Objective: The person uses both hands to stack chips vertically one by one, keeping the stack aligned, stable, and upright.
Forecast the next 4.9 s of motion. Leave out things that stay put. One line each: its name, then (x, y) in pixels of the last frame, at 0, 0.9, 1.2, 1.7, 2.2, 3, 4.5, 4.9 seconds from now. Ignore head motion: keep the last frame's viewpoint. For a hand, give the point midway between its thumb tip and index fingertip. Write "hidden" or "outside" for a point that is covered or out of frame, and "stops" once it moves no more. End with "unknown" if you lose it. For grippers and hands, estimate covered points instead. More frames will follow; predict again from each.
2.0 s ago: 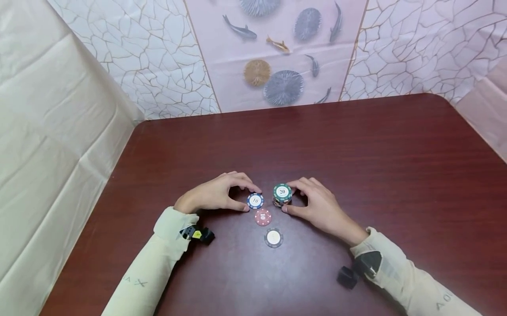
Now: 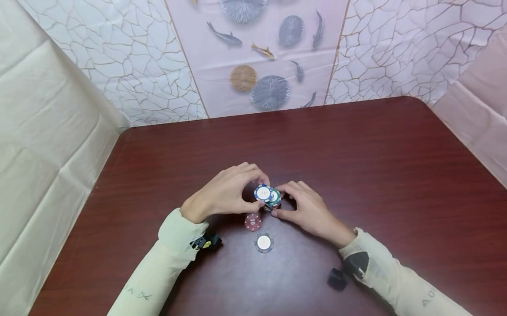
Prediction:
red poker chip: (253, 221) (253, 221) (253, 221) (253, 221) (252, 222) (247, 212) (270, 193) (271, 193)
left hand: (269, 194) (277, 197) (276, 195) (258, 213) (259, 224) (254, 213) (273, 193) (273, 193)

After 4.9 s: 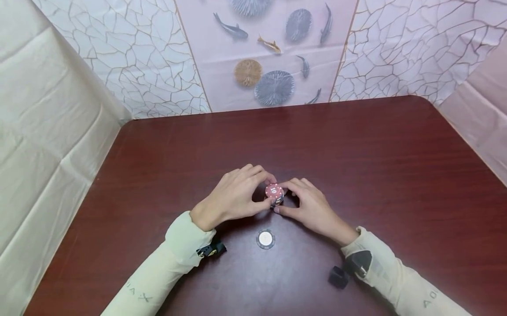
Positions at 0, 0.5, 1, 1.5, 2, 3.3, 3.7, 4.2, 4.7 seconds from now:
black poker chip with white center: (265, 239) (265, 239) (265, 239) (267, 238) (261, 232) (273, 185) (274, 189) stops
left hand: (277, 190) (268, 196) (272, 235) (274, 238) (270, 233) (280, 186) (281, 191) stops

